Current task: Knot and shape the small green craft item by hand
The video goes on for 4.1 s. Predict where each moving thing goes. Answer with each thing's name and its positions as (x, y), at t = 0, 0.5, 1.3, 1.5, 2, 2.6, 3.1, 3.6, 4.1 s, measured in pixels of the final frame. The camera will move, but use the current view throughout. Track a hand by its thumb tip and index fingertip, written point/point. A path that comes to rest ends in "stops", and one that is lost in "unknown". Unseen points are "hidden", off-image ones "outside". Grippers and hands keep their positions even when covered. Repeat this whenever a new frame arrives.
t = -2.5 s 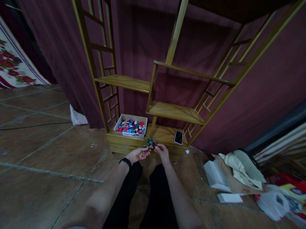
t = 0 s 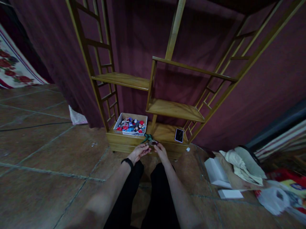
small green craft item: (149, 139) (153, 140) (155, 143) stops
left hand: (149, 147)/(148, 147) (152, 149)/(149, 148) (154, 152)/(152, 151) stops
right hand: (155, 146)/(155, 143) (158, 146)/(158, 145) (159, 146)/(159, 145) (162, 144)/(158, 144) (163, 143)/(160, 144) (160, 145)/(157, 145) stops

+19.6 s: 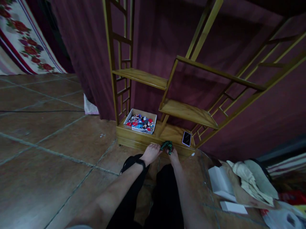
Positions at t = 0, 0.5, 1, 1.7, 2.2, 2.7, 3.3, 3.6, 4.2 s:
small green craft item: (168, 146) (168, 149) (165, 143) (163, 141) stops

